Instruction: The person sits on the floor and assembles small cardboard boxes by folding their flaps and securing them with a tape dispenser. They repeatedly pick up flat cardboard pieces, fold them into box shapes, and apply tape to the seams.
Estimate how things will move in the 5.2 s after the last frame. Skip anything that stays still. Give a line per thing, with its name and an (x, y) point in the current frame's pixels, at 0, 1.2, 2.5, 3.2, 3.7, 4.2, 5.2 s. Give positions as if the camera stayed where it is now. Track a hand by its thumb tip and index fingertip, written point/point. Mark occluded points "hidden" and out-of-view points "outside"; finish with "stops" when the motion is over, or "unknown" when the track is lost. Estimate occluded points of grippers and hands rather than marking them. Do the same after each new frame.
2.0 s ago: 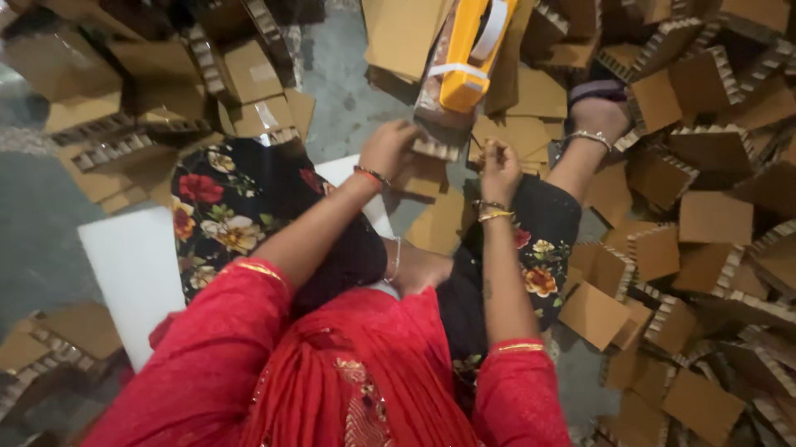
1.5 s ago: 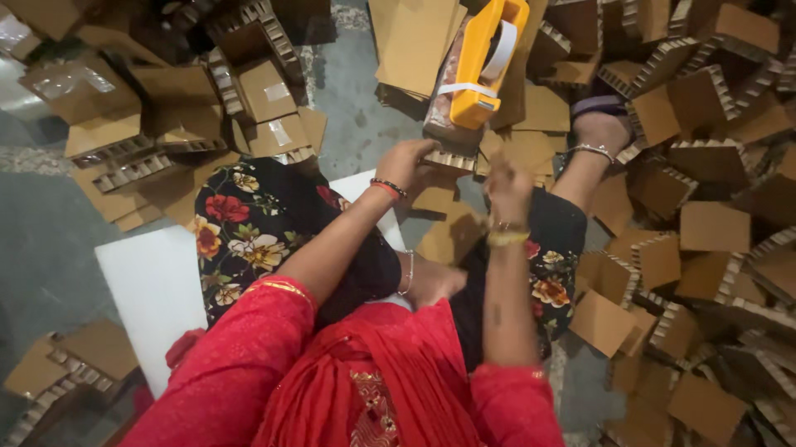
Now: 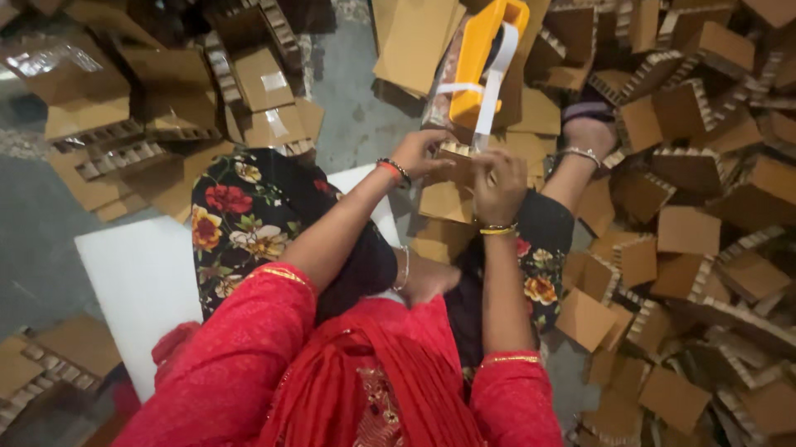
folded honeycomb cardboard piece: (448, 184) (458, 196) (469, 144) (463, 142) (453, 145) (445, 142) (458, 151)
white strip of tape: (488, 109) (488, 104) (491, 84) (493, 81) (490, 82) (484, 97) (481, 118)
left hand: (449, 164)/(452, 141) (461, 162)/(460, 146) (470, 122)/(466, 101) (465, 123)/(465, 102) (456, 130)/(459, 110) (449, 137)/(455, 113) (451, 134)/(465, 126)
right hand: (472, 160)/(481, 155) (479, 175)/(477, 161) (493, 72)/(497, 67) (491, 93)/(491, 75) (477, 106)/(487, 84) (474, 109)/(487, 100) (479, 107)/(490, 106)

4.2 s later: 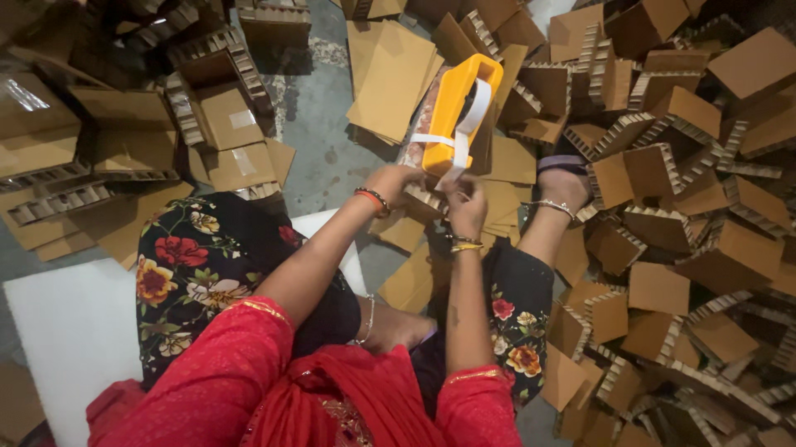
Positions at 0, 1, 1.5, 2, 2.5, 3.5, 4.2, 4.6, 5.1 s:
folded honeycomb cardboard piece: (413, 211) (429, 212) (439, 215) (411, 209) (407, 206) (392, 191) stops
spent white tape roll: (475, 106) (475, 106) (475, 106) (475, 106) (475, 106) (475, 106) (475, 106) (474, 94) (489, 87)
white strip of tape: (455, 168) (453, 186) (455, 216) (439, 226) (484, 227) (452, 206) stops
left hand: (418, 205)/(425, 183) (421, 202)/(433, 196) (431, 228)/(441, 225) (413, 213)/(413, 192) (401, 217)/(412, 183) (521, 32)/outside (475, 126)/(501, 78) (458, 103)/(487, 69) (481, 93)/(506, 59)
right hand: (442, 181)/(456, 173) (449, 178)/(460, 177) (458, 213)/(461, 209) (441, 235)/(439, 233) (493, 227)/(488, 218) (538, 215)/(557, 202) (505, 220)/(531, 204) (512, 222)/(538, 206) (512, 217)/(528, 207)

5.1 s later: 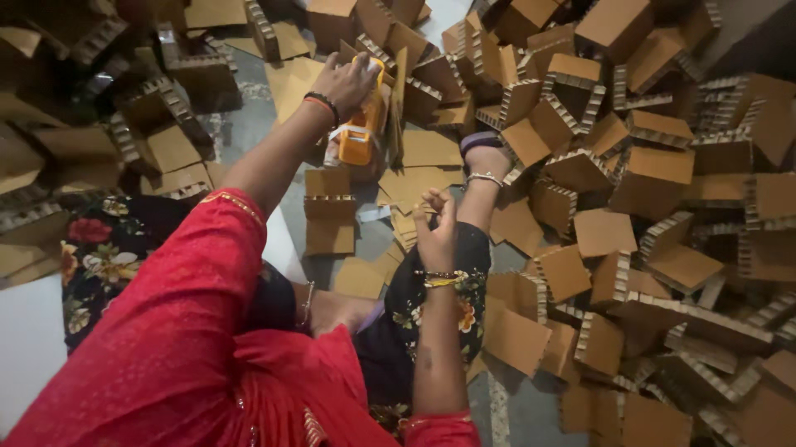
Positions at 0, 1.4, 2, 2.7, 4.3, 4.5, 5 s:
spent white tape roll: (361, 89) (337, 221) (365, 247) (358, 264) hidden hidden hidden
black plastic dispenser hub: hidden (343, 216) (371, 243) (363, 268) (352, 287) stops
right hand: (418, 205)/(431, 191) (352, 195)/(352, 187) (378, 251)/(377, 234) (368, 272)/(381, 260) (489, 243)/(501, 238) (486, 248)/(498, 243) (467, 241)/(476, 233)

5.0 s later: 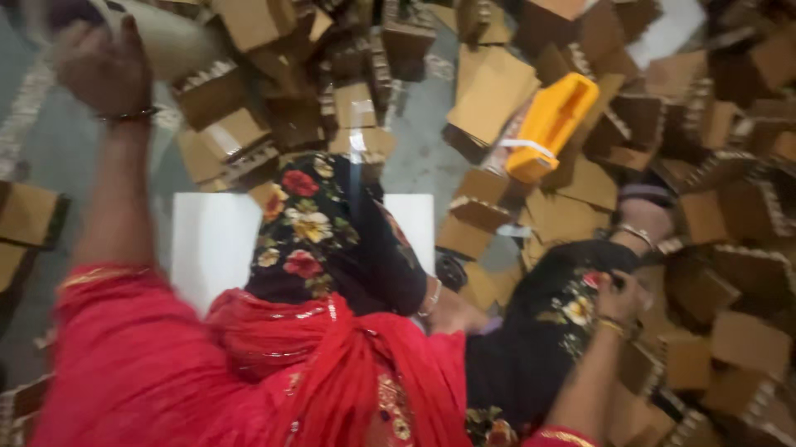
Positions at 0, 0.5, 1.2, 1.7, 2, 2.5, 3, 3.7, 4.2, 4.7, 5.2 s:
plastic-wrapped stack of tape rolls: (147, 40) (520, 216) (643, 292) (618, 295) (592, 309) (566, 295) (553, 288) (556, 305) (559, 308) (575, 299) (587, 280)
left hand: (90, 20)/(84, 43) (377, 107)/(339, 78) (595, 327)/(622, 327) (610, 290)/(623, 254) (592, 289)/(599, 271) (590, 292)/(587, 283) (579, 319)/(576, 309) (582, 332)/(578, 317) (584, 319)/(589, 316) (596, 299)/(606, 299) (581, 300)/(585, 290)
right hand: (602, 267)/(617, 263) (621, 270)/(629, 270) (660, 264)/(660, 264) (635, 280)/(641, 268) (611, 287)/(619, 277) (603, 290)/(603, 293) (605, 305)/(598, 310) (590, 344)/(585, 343) (637, 388)/(616, 382) (543, 329)/(563, 331) (580, 301)/(595, 307)

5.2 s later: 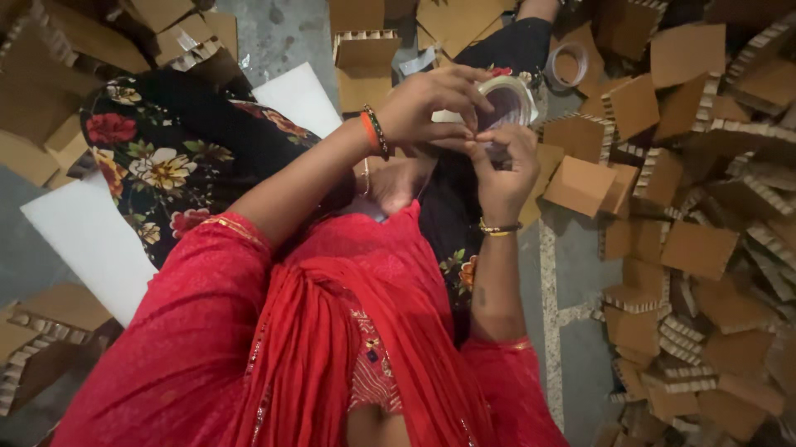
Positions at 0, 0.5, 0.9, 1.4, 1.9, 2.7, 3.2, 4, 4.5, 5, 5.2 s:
plastic-wrapped stack of tape rolls: (466, 114) (470, 113) (470, 114) (460, 107) (465, 110) (456, 113) (446, 130) (416, 149) (434, 136) (452, 115) (455, 119)
left hand: (467, 141)/(467, 128) (469, 136)/(473, 126) (472, 133)/(478, 122) (468, 111)/(474, 104) (476, 143)/(472, 124) (466, 153)/(460, 144) (493, 136)/(507, 93) (436, 172)/(433, 94) (455, 127)/(446, 109) (456, 158)/(452, 135) (461, 167)/(465, 114)
right hand: (466, 141)/(483, 141) (469, 140)/(485, 141) (469, 138)/(482, 140) (465, 169)/(487, 156) (471, 150)/(485, 151) (527, 135)/(534, 122) (510, 129)/(505, 131) (455, 104)/(460, 97) (478, 150)/(491, 137) (488, 142)/(491, 135) (465, 148)/(486, 153)

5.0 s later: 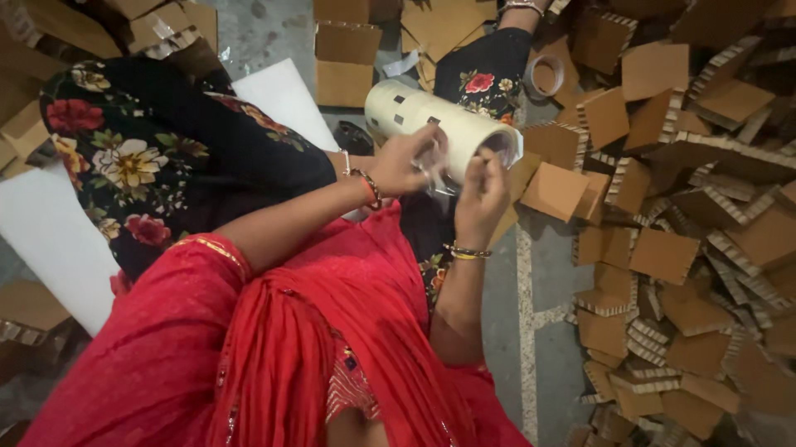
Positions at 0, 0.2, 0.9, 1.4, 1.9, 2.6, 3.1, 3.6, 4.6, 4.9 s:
plastic-wrapped stack of tape rolls: (440, 128) (442, 131) (423, 140) (456, 113) (570, 199) (506, 253) stops
clear tape roll: hidden hidden (485, 183) (583, 258) (537, 252) (444, 254) (611, 242) (443, 106) (356, 106) (353, 114)
left hand: (444, 169)/(439, 147) (448, 178)/(453, 127) (457, 202)/(481, 134) (456, 158)/(430, 51) (566, 194)/(545, 150) (377, 230)/(420, 138) (355, 230)/(376, 224) (463, 435)/(459, 403) (351, 139)/(330, 84) (361, 141)/(334, 106)
right hand: (475, 155)/(478, 148) (452, 160)/(473, 166) (458, 201)/(476, 208) (623, 306)/(600, 286) (585, 305)/(579, 265) (486, 290)/(435, 262) (597, 315)/(589, 249) (473, 159)/(468, 96) (397, 105)/(377, 84) (374, 101)/(394, 83)

